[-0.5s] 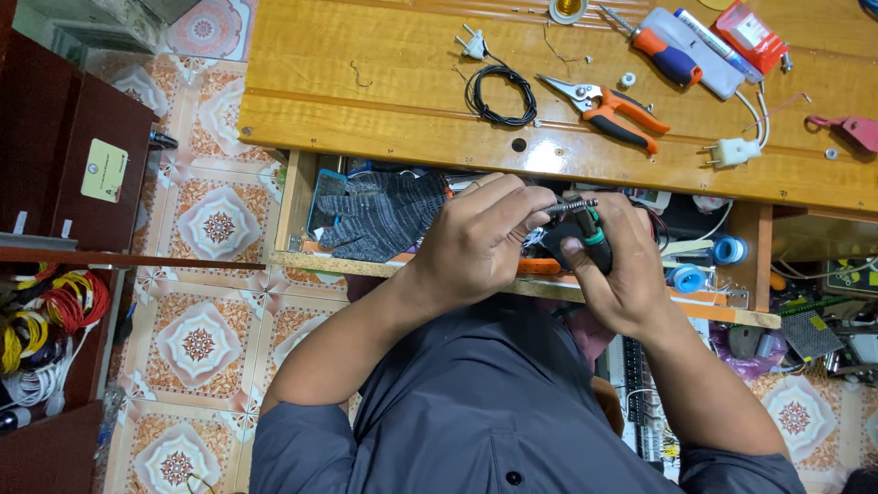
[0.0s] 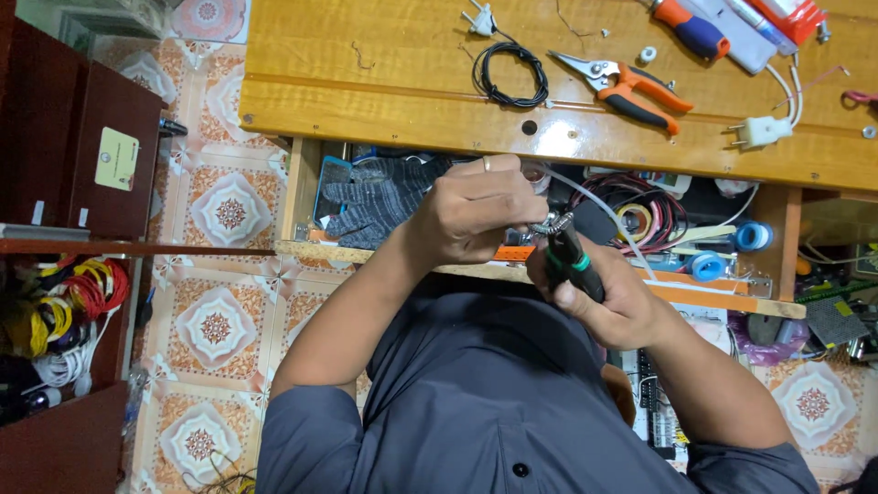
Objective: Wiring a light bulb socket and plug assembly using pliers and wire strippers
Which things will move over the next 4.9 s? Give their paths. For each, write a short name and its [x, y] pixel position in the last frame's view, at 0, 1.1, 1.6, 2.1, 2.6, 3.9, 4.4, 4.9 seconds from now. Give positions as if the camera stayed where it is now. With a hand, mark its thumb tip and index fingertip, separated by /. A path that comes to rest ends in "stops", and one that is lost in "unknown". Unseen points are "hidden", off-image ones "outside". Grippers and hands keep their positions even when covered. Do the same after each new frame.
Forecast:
black and green pliers: [573, 263] [555, 282] [559, 251] [566, 239] [565, 253] [553, 262] [601, 265] [598, 264]
white bulb socket with flexible metal neck: [543, 226] [523, 240] [516, 217] [535, 210] [528, 222] [521, 226] [427, 205] [435, 174]
left hand: [539, 229]/[557, 221] [515, 247]/[535, 242] [527, 232]/[531, 209] [518, 209]/[534, 209] [528, 221]/[526, 225] [527, 236]/[524, 224] [538, 249]/[536, 227] [549, 220]/[531, 225]
right hand: [554, 289]/[537, 280] [551, 328]/[516, 302] [539, 278]/[528, 234] [539, 254]/[544, 184] [540, 270]/[543, 227] [539, 296]/[524, 265] [593, 294]/[577, 239] [599, 301]/[582, 245]

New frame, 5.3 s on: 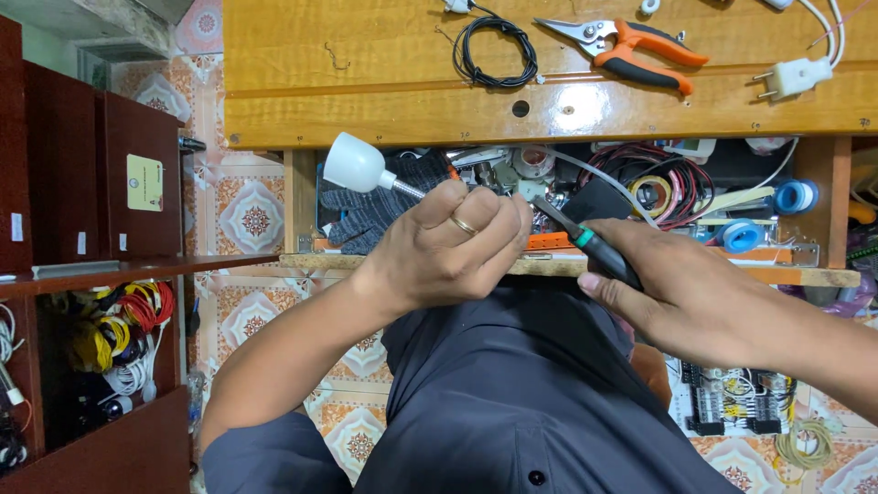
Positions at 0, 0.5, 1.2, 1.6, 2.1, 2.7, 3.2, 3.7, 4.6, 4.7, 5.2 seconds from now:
black and green pliers: [587, 242] [583, 246] [585, 216] [571, 197] [576, 211] [567, 222] [561, 261] [523, 284] [507, 281] stops
white bulb socket with flexible metal neck: [403, 187] [396, 185] [359, 195] [363, 191] [378, 193] [404, 186] [449, 181] [484, 251] [477, 230] stops
left hand: [525, 211]/[518, 210] [537, 221]/[529, 195] [502, 186]/[505, 171] [495, 169]/[507, 144] [536, 193]/[531, 159] [508, 204]/[523, 203] [510, 239]/[499, 231] [475, 275]/[509, 251] [459, 243]/[498, 232] [459, 241]/[497, 232] [454, 237]/[495, 237]
right hand: [586, 284]/[575, 237] [563, 281]/[550, 272] [584, 256]/[576, 182] [562, 221]/[580, 149] [555, 230]/[548, 184] [549, 249]/[546, 190] [538, 284]/[534, 234] [516, 315]/[492, 305] [506, 311]/[479, 308] [504, 311]/[479, 308] [499, 313]/[479, 310]

